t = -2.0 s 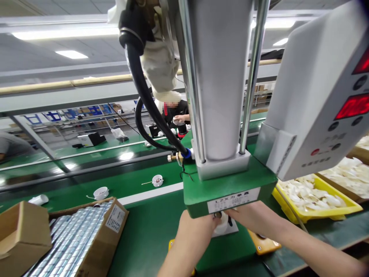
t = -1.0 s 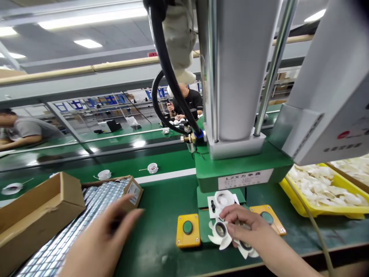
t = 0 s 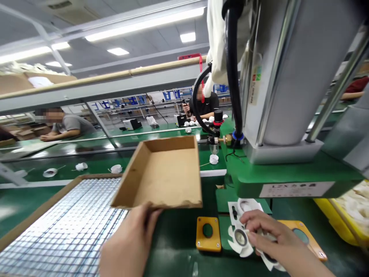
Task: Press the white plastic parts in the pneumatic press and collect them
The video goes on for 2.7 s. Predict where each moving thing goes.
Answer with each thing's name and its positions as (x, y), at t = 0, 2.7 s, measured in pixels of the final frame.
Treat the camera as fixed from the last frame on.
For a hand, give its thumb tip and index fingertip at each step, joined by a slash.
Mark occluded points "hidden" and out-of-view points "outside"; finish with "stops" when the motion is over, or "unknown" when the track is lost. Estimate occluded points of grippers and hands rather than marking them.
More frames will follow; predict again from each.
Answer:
shallow brown cardboard tray: (163, 174) (187, 185)
white plastic fan impeller: (240, 238) (189, 173)
white plastic fan impeller: (271, 258) (190, 193)
left hand: (155, 211)/(148, 206) (253, 200)/(249, 206)

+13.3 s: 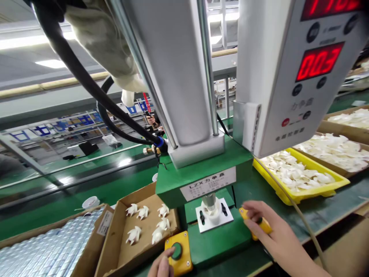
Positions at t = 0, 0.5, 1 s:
right hand: (249, 222)/(245, 206) (229, 202)/(223, 194) (276, 143)/(274, 145)

